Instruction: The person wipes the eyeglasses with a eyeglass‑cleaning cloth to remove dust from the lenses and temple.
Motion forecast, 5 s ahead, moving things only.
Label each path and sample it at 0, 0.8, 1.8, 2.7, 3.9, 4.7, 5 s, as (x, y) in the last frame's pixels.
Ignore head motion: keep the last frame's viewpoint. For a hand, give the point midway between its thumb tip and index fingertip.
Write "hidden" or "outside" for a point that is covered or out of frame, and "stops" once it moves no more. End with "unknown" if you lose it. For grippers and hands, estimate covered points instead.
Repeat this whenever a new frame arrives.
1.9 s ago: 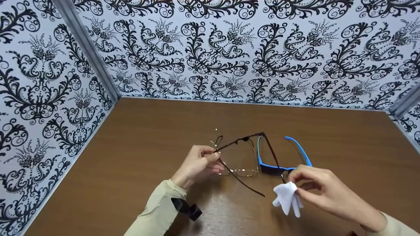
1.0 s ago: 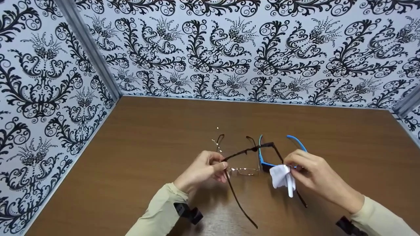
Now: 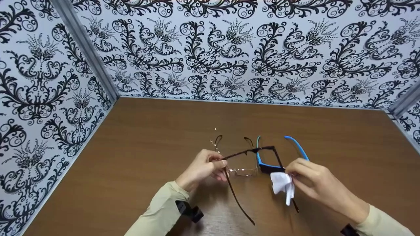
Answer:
brown sunglasses with amber lenses: (250, 151) (248, 149) (256, 153) (252, 147) (258, 147) (248, 139) (243, 137)
white cleaning cloth: (283, 186) (283, 178) (273, 173) (250, 198) (245, 174) (269, 205) (276, 212)
left hand: (229, 168) (227, 167) (236, 171) (234, 165) (239, 165) (230, 158) (228, 159)
right hand: (289, 178) (288, 168) (282, 166) (255, 189) (250, 169) (272, 197) (278, 202)

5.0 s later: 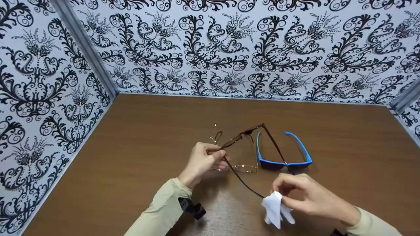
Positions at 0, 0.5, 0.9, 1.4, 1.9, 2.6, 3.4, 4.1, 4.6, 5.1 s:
brown sunglasses with amber lenses: (243, 134) (248, 138) (254, 143) (260, 143) (252, 138) (254, 139) (252, 138) (211, 107) (179, 100) (181, 118)
white cleaning cloth: (276, 208) (261, 201) (246, 185) (244, 179) (262, 205) (251, 189) (251, 180) (278, 172) (282, 175) (288, 178)
left hand: (228, 155) (233, 159) (239, 164) (242, 166) (235, 159) (238, 160) (236, 159) (197, 129) (164, 120) (161, 129)
right hand: (278, 198) (262, 189) (249, 175) (244, 168) (257, 192) (248, 177) (258, 169) (287, 163) (291, 166) (298, 170)

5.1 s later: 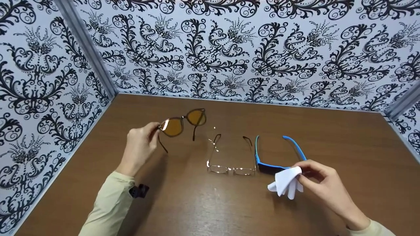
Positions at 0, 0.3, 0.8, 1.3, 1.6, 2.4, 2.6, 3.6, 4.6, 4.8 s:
brown sunglasses with amber lenses: (184, 119) (189, 132) (194, 148) (196, 151) stops
thin metal-framed clear eyeglasses: (231, 169) (231, 169) (231, 169) (231, 169) (231, 169) (231, 169) (231, 169) (234, 162) (252, 141) (257, 142)
white cleaning cloth: (286, 182) (292, 183) (298, 186) (299, 185) (298, 185) (291, 167) (284, 164) (277, 162) (270, 156) (264, 154)
left hand: (161, 130) (165, 143) (171, 158) (174, 162) (173, 166) (188, 160) (199, 162) (211, 168) (234, 163) (239, 166)
right hand: (296, 174) (302, 177) (309, 179) (312, 179) (311, 177) (300, 161) (293, 156) (285, 155) (274, 148) (268, 147)

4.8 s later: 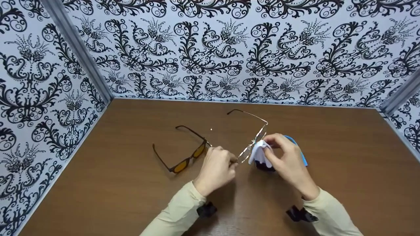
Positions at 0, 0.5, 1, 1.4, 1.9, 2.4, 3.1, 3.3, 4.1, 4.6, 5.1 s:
thin metal-framed clear eyeglasses: (253, 143) (253, 143) (251, 140) (253, 138) (258, 144) (250, 140) (252, 141) (255, 143) (261, 155) (254, 150) (255, 150)
white cleaning cloth: (261, 154) (252, 153) (253, 156) (247, 159) (256, 155) (253, 159) (251, 162) (259, 158) (280, 141) (272, 147) (262, 151)
left hand: (236, 167) (241, 170) (240, 169) (245, 167) (247, 174) (243, 168) (243, 171) (244, 171) (249, 179) (243, 173) (243, 176)
right hand: (264, 147) (251, 153) (252, 151) (246, 157) (254, 151) (250, 155) (249, 158) (258, 153) (279, 138) (273, 143) (262, 149)

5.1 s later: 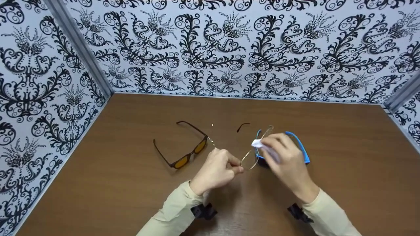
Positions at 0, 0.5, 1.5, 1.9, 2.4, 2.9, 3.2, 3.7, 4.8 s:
thin metal-framed clear eyeglasses: (257, 146) (259, 150) (256, 148) (257, 151) (254, 149) (245, 126) (253, 131) (255, 130) (254, 136)
white cleaning cloth: (264, 147) (279, 143) (266, 147) (278, 148) (267, 147) (261, 150) (251, 151) (250, 146) (245, 146)
left hand: (244, 172) (245, 172) (244, 169) (244, 170) (241, 167) (233, 149) (239, 152) (238, 154) (239, 164)
right hand: (264, 145) (279, 137) (265, 146) (278, 140) (267, 146) (269, 144) (260, 148) (259, 145) (244, 146)

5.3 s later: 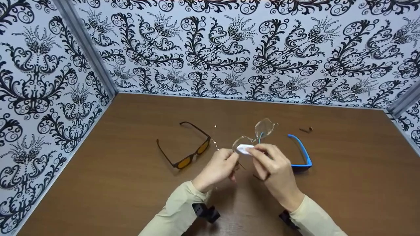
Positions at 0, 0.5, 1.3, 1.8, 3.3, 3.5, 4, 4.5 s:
thin metal-framed clear eyeglasses: (255, 138) (255, 138) (257, 141) (259, 142) (258, 149) stops
white cleaning cloth: (245, 150) (240, 155) (248, 155) (248, 157) (272, 151) (269, 145) (268, 143) (271, 148)
left hand: (240, 163) (243, 162) (244, 166) (244, 166) (242, 169) (243, 169) (245, 170) (246, 172)
right hand: (250, 153) (244, 158) (252, 155) (250, 159) (277, 145) (272, 143) (271, 143) (272, 148)

